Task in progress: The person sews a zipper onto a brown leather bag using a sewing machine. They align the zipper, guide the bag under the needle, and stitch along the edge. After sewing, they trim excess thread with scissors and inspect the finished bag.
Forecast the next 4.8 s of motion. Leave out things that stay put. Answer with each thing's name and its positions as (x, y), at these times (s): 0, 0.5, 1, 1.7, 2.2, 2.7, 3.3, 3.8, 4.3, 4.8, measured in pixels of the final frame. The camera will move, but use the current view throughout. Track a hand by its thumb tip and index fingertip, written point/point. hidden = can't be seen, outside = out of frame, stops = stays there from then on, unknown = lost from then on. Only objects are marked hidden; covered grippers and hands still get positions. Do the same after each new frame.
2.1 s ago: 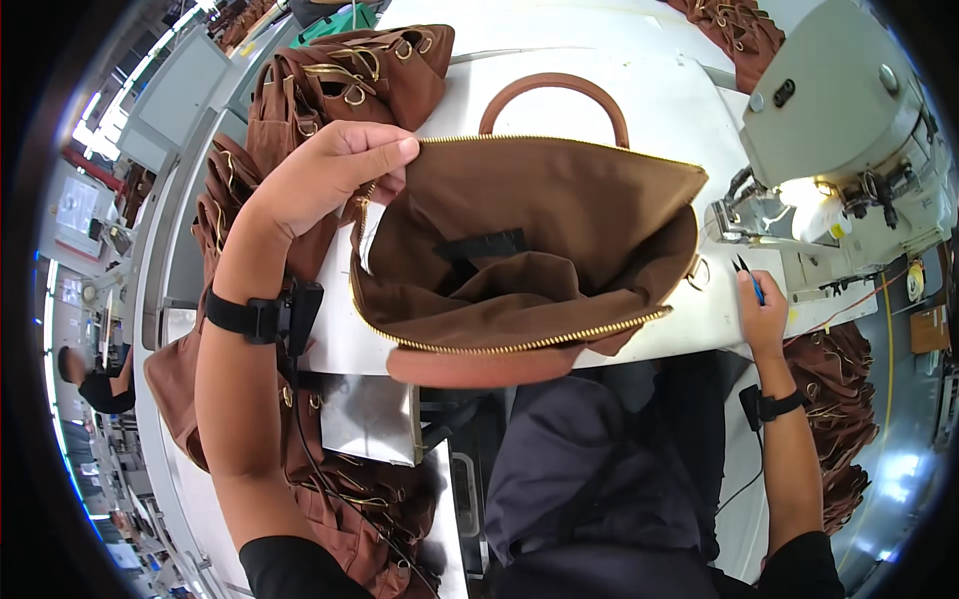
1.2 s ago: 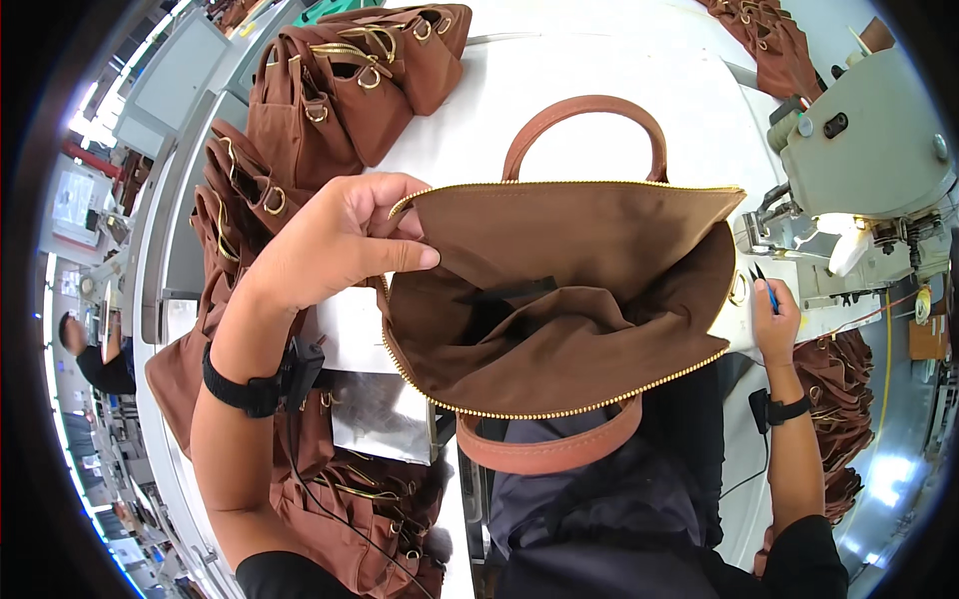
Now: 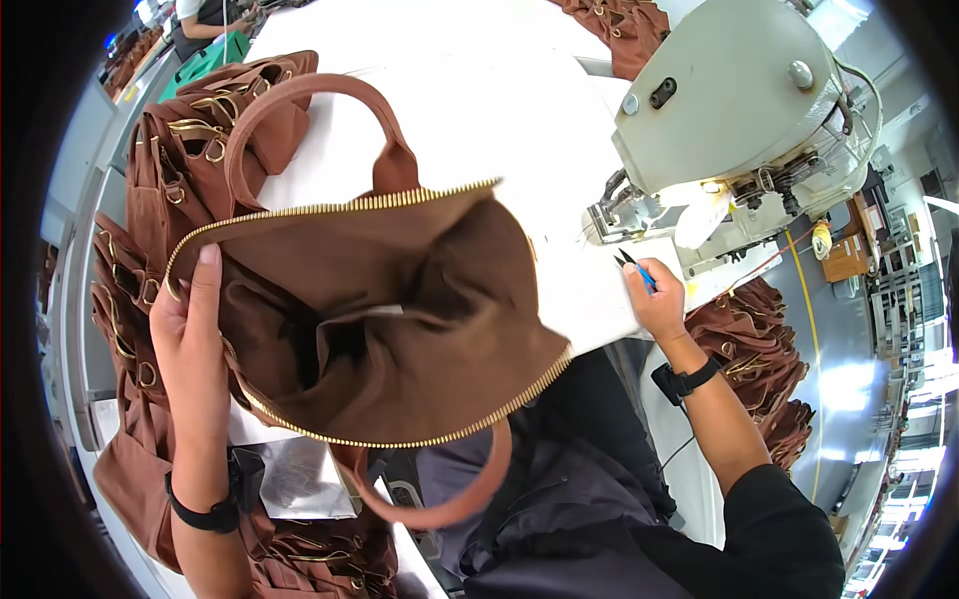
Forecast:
brown leather bag: (375, 317) (363, 280) (370, 250) (409, 127) (339, 23) (354, 12) stops
brown leather bag: (279, 97) (279, 97) (279, 97) (279, 97) (279, 97) (279, 97) (270, 80) outside (373, 268) (339, 271)
blue thread snips: (640, 273) (642, 277) (639, 283) (642, 295) hidden hidden hidden (636, 283) (638, 253) (641, 250)
left hand: (224, 257)/(244, 264) (244, 408)/(230, 312) (298, 374)/(295, 302) (331, 127)/(314, 149) (323, 22)/(315, 24) (356, 28)/(337, 32) (222, 103)/(218, 91) unknown
right hand: (629, 268)/(635, 273) (627, 275)/(634, 276) (622, 277)/(630, 277) (623, 288)/(629, 289) (617, 305)/(623, 296) (622, 306)/(628, 296) (621, 301)/(626, 292) (622, 277)/(626, 271) (634, 261)/(647, 232) (872, 505)/(874, 517)

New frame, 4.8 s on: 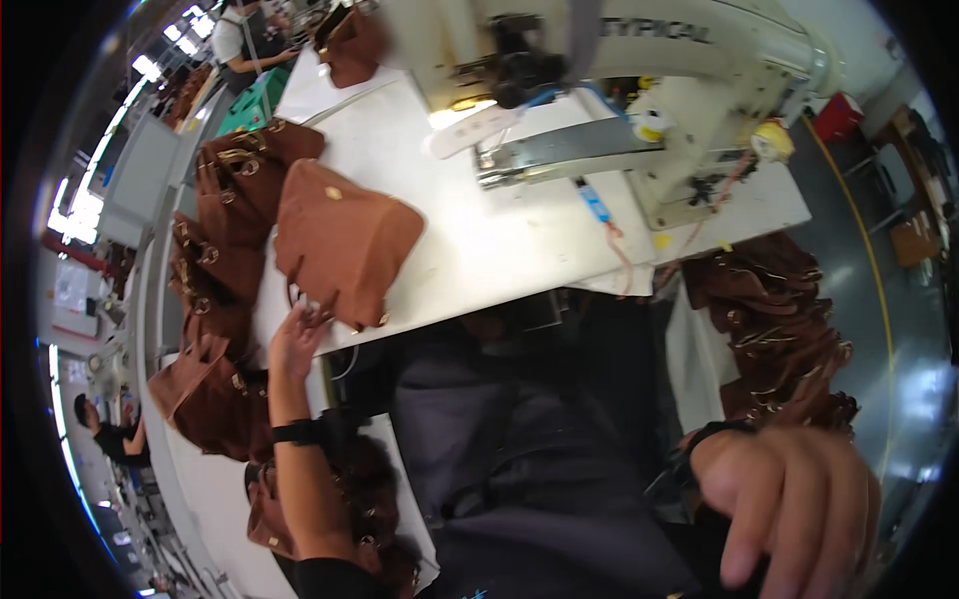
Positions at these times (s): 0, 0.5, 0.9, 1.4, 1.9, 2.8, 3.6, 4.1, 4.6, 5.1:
brown leather bag: (345, 243) (299, 226) (355, 254) (338, 263) (319, 287) (367, 261) (367, 245) (316, 233) (357, 182) (401, 159)
left hand: (296, 306)/(305, 308) (227, 219)/(229, 199) (392, 316)/(387, 298) (359, 359)/(348, 345) (409, 325)/(427, 312) (368, 296)/(384, 282) (348, 274)/(372, 273) (364, 202)/(388, 209) (407, 127)/(426, 128) (461, 106)/(475, 97)

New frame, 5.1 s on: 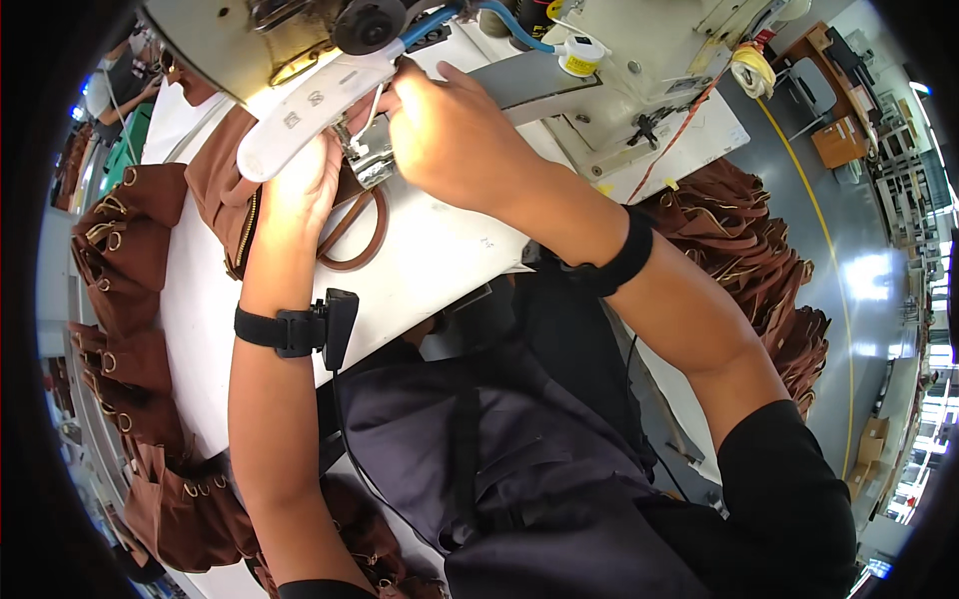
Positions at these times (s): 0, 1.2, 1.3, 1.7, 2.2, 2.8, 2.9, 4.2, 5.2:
brown leather bag: (240, 183) (248, 190) (250, 188) (275, 171) (270, 171) (256, 197) (255, 198) (254, 200) (267, 194)
left hand: (323, 79)/(341, 64) (318, 169)/(319, 143) (323, 168)/(321, 144) (342, 145)/(361, 127) (337, 136)/(343, 110) (320, 144)/(333, 117) (320, 144)/(333, 116) (331, 157)/(321, 137) (343, 175)/(321, 139)
right hand: (404, 130)/(401, 116) (385, 213)/(394, 144) (387, 178)/(405, 131) (399, 115)/(396, 100) (378, 102)/(386, 87) (369, 120)/(369, 121) (373, 121)/(372, 124) (386, 105)/(399, 90) (394, 108)/(398, 74)

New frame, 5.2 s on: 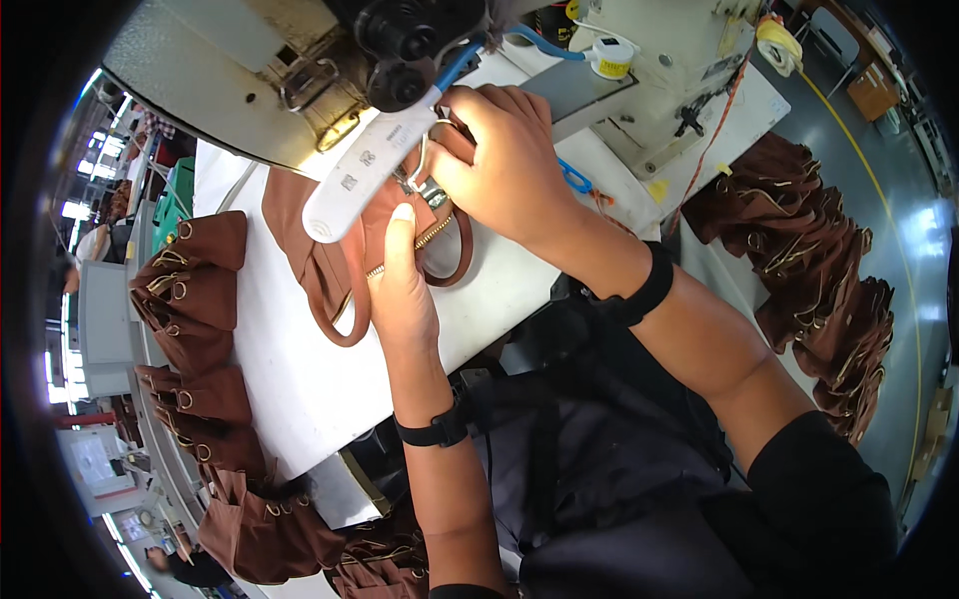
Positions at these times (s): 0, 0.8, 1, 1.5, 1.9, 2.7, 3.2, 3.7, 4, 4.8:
brown leather bag: (330, 240) (306, 228) (312, 215) (311, 224) (327, 235) (332, 238) (321, 228) (319, 232) (319, 233) (354, 231)
left hand: (402, 212)/(373, 179) (388, 233)/(374, 243) (419, 214)/(401, 217) (392, 221)/(370, 217) (399, 246)/(409, 206) (414, 231)/(412, 205) (413, 225)/(410, 200) (410, 227)/(409, 206) (413, 228)/(410, 205) (406, 235)/(405, 206)

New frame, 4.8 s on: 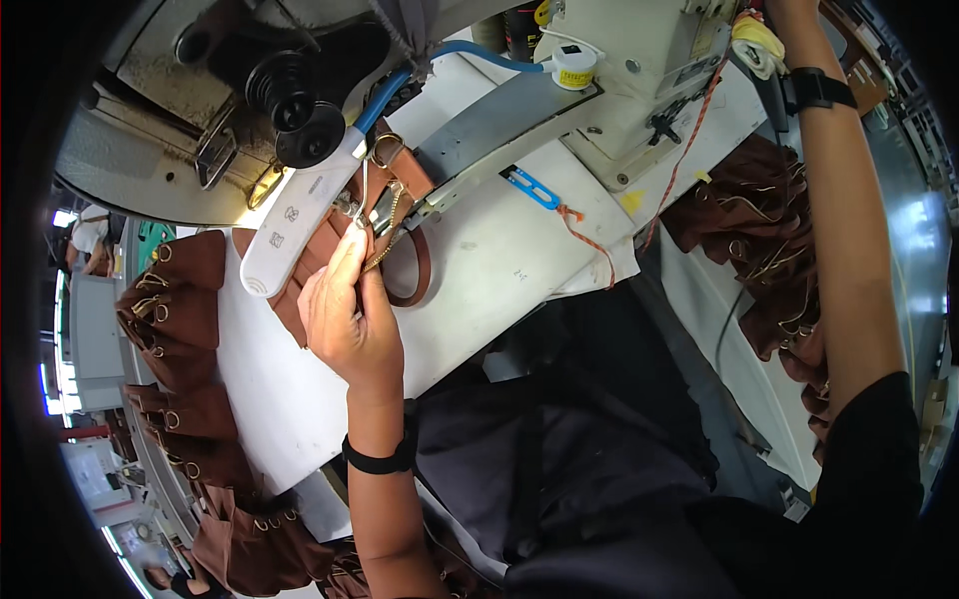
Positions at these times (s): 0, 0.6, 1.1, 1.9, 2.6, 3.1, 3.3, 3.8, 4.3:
brown leather bag: (312, 262) (296, 254) (279, 258) (281, 276) (271, 280) (268, 282) (266, 281) (277, 290) (264, 274)
left hand: (364, 263)/(359, 235) (343, 277)/(356, 235) (350, 278)/(363, 241) (350, 282)/(364, 243) (362, 276)/(368, 240) (364, 265)/(365, 237) (364, 256)/(362, 234) stops

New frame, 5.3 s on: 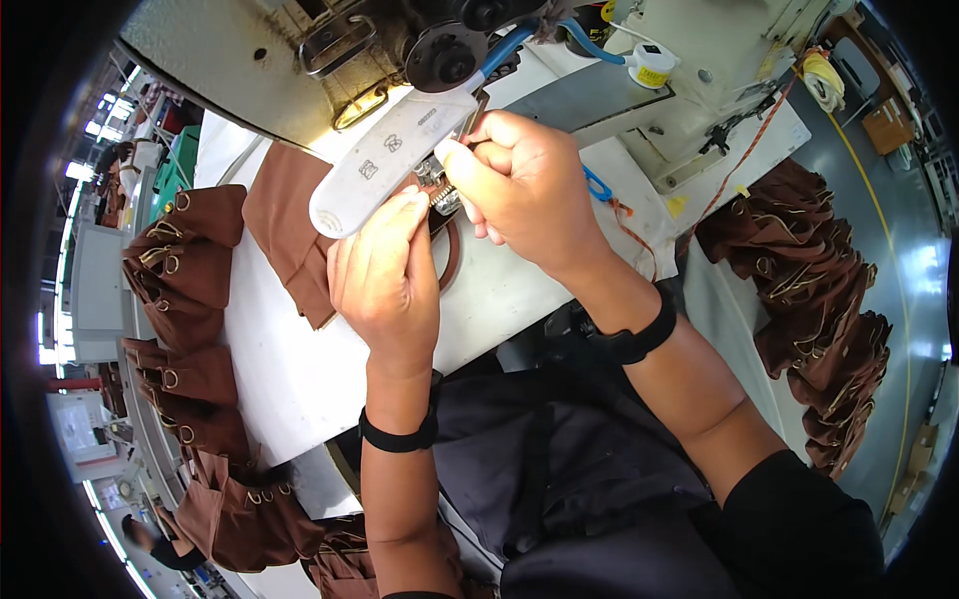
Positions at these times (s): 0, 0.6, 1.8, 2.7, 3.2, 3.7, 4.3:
brown leather bag: (307, 228) (301, 225) (319, 198) (320, 216) (314, 211) (316, 196) (312, 218)
left hand: (422, 216)/(423, 198) (412, 210)/(419, 194) (398, 226)/(421, 192) (394, 221)/(415, 187) (392, 224)/(418, 187) (406, 224)/(432, 183) (372, 181)/(393, 149)

